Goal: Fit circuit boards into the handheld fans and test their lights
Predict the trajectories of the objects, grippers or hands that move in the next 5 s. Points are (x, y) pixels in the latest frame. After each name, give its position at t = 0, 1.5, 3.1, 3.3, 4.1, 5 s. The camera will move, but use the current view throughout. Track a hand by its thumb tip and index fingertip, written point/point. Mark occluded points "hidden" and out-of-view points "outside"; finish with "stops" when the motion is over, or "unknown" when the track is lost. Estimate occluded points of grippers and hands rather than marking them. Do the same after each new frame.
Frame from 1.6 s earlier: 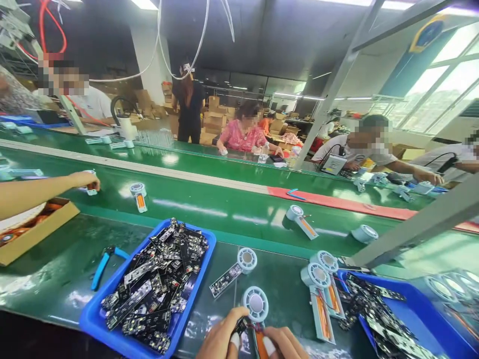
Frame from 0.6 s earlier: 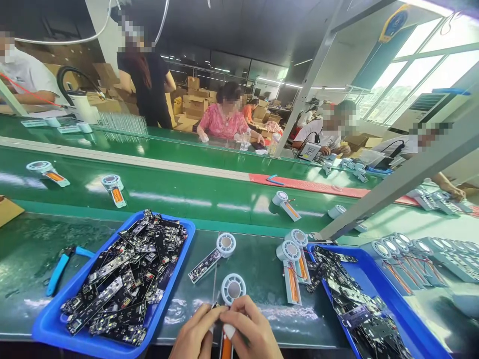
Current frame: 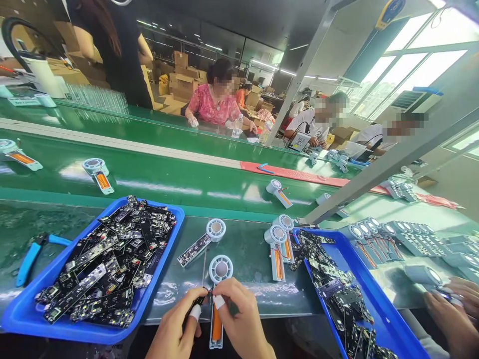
black circuit board: (202, 298) (197, 308) (207, 320) (232, 334) (237, 334) (240, 303)
left hand: (195, 309)/(206, 295) (203, 302)/(206, 293) (197, 309)/(208, 299) (209, 316)/(214, 300) (217, 295)/(222, 284) (214, 286)/(210, 268)
right hand: (222, 298)/(211, 298) (219, 295)/(210, 297) (223, 297)/(217, 288) (224, 300)/(220, 291) (233, 308)/(228, 299) (234, 299)/(230, 288)

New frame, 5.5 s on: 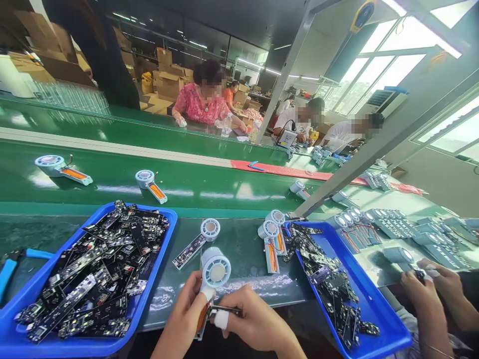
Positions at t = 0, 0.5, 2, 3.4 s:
light blue handheld fan: (213, 280) (214, 274) (216, 267) (235, 269)
black circuit board: (226, 311) (220, 294) (228, 297) (236, 305)
left hand: (210, 283)/(214, 274) (211, 283)/(215, 274) (217, 274)/(214, 264) (235, 285)/(233, 274)
right hand: (216, 319)/(219, 342) (223, 287)/(224, 312) (231, 307)/(232, 276) (236, 290)/(233, 271)

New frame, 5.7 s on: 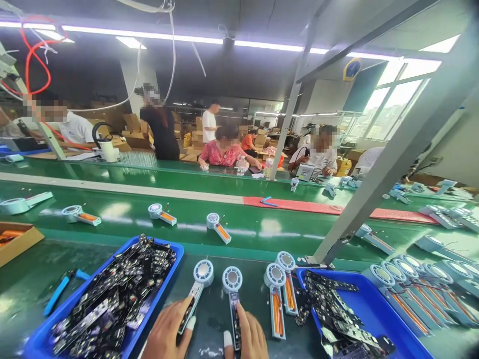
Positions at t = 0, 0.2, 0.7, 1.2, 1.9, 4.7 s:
light blue handheld fan: hidden (228, 295) (219, 284) (217, 285) (218, 284) (252, 225)
black circuit board: hidden (230, 328) (221, 311) (219, 313) (220, 312) (255, 233)
light blue fan with circuit board: (198, 287) (194, 292) (191, 281) (189, 281) (189, 280) (239, 228)
left hand: (185, 324)/(191, 301) (189, 323)/(196, 296) (190, 321)/(197, 298) (191, 319)/(198, 297) (192, 321)/(199, 298) (195, 316)/(202, 307)

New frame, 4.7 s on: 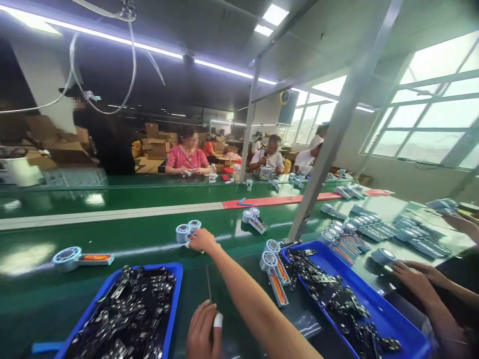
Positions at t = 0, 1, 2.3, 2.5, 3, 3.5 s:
light blue handheld fan: hidden (238, 300) (233, 311) stops
black circuit board: hidden hidden (223, 353) (225, 348) (206, 338) (199, 332)
left hand: (215, 322)/(218, 312) (150, 304)/(156, 303) (236, 352)/(233, 342) (228, 347)/(232, 352) (222, 333)/(217, 342) (218, 330)/(209, 335)

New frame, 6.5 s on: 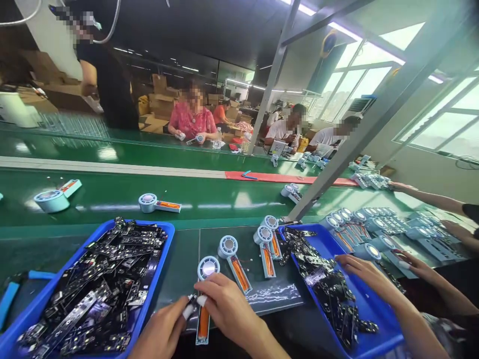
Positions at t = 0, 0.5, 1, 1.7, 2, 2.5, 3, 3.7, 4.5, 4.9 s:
left hand: (186, 310)/(196, 311) (184, 309)/(191, 299) (179, 308)/(185, 291) (183, 308)/(191, 298) (184, 307)/(190, 292) unknown
right hand: (207, 298)/(194, 294) (226, 293)/(209, 284) (225, 287)/(213, 286) (202, 295)/(193, 290) (205, 295)/(195, 297) (199, 293)/(200, 297) (202, 295)/(199, 296) (205, 297)/(194, 294) (224, 298)/(206, 291) (214, 305)/(198, 304)

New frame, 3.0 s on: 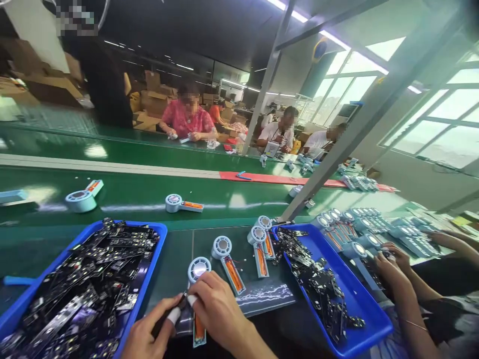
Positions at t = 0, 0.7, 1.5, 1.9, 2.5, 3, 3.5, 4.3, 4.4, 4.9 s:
light blue handheld fan: (199, 278) (198, 281) (199, 287) (198, 286) (196, 287) (198, 283) (197, 282) (198, 286) stops
black circuit board: (182, 304) (176, 310) (174, 311) (177, 310) (175, 310) (174, 310) (175, 306) (211, 329) (210, 328) (215, 330)
left hand: (176, 311)/(183, 299) (174, 314)/(183, 300) (169, 318)/(185, 290) (168, 317)/(188, 292) (166, 320)/(186, 294) (173, 317)/(180, 302) (175, 314)/(187, 299) (197, 314)/(198, 299) (200, 310)/(203, 299) (200, 303)/(194, 289)
right hand: (193, 297)/(190, 299) (196, 300)/(185, 297) (216, 300)/(198, 293) (206, 307)/(190, 306) (195, 295)/(196, 292) (196, 298)/(183, 300) (191, 298)/(178, 297) (203, 301)/(199, 298) (199, 309)/(195, 305) (207, 303)/(208, 292)

